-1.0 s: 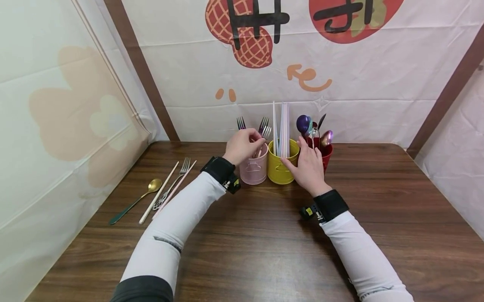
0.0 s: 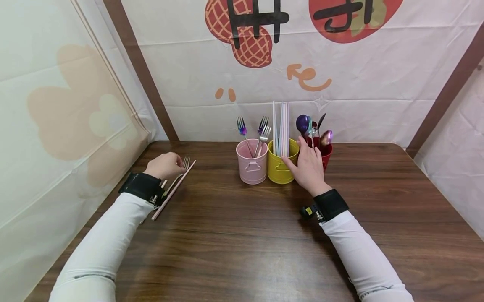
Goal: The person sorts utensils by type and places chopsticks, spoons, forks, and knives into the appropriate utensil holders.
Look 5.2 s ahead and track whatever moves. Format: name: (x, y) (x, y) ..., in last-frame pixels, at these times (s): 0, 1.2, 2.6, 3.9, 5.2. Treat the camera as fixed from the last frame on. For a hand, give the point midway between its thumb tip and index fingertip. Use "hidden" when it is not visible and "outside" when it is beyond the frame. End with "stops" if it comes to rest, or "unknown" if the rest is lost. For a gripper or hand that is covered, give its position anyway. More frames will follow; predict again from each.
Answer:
pink chopstick: (174, 190) (182, 182) (229, 108) (277, 129) hidden
left hand: (176, 169) (174, 181) (222, 109) (265, 142) (180, 154)

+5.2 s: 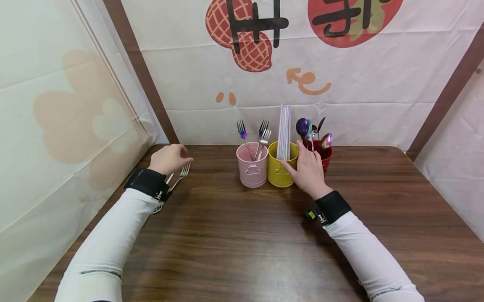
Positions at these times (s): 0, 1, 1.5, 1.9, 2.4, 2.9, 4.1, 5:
silver fork with ornate handle: (173, 186) (177, 183) (178, 182) (178, 170) (194, 131) (214, 125) (239, 147) (240, 145)
left hand: (181, 158) (163, 187) (165, 186) (168, 171) (187, 137) (204, 126) (228, 148) (230, 150)
right hand: (279, 152) (279, 153) (280, 150) (276, 144) (256, 148) (250, 152) stops

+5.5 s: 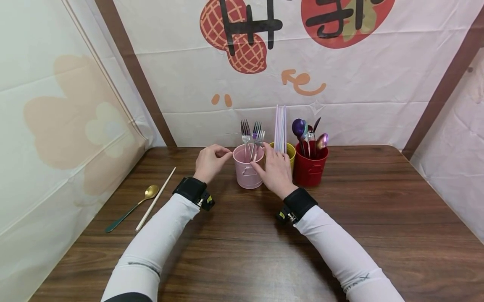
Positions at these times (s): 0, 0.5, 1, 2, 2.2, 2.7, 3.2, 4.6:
cream chopstick: (157, 199) (157, 199) (157, 199) (157, 197) (158, 197) (157, 196) (162, 194) (178, 174)
left hand: (221, 153) (204, 162) (169, 167) (155, 190) (156, 191) (155, 191) (155, 191) (170, 169)

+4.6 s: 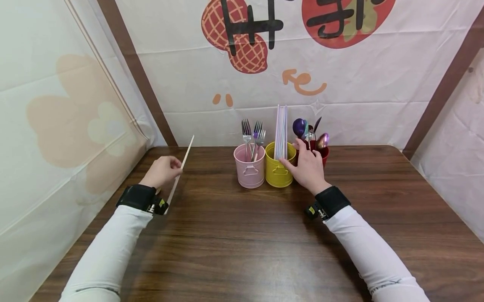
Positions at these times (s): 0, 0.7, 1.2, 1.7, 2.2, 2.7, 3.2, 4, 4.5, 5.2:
cream chopstick: (179, 174) (199, 115) (232, 121) (255, 133) (270, 134) stops
left hand: (172, 169) (197, 121) (227, 125) (246, 137) (258, 142) (261, 145) (231, 151) (146, 184) (126, 209) (126, 210)

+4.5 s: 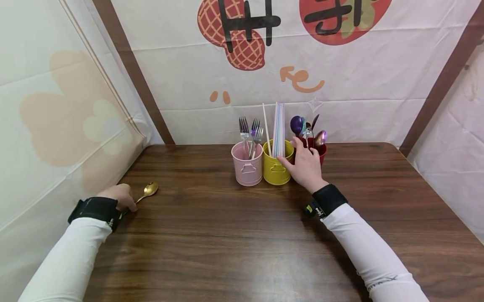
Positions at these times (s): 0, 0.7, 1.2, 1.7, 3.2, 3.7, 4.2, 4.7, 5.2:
gold spoon with green handle: (136, 203) (138, 203) (143, 206) (147, 195) (230, 117) (265, 115) (296, 125) (305, 143) (312, 146)
left hand: (122, 208) (123, 209) (131, 208) (141, 194) (226, 120) (259, 117) (287, 126) (290, 139) (284, 141)

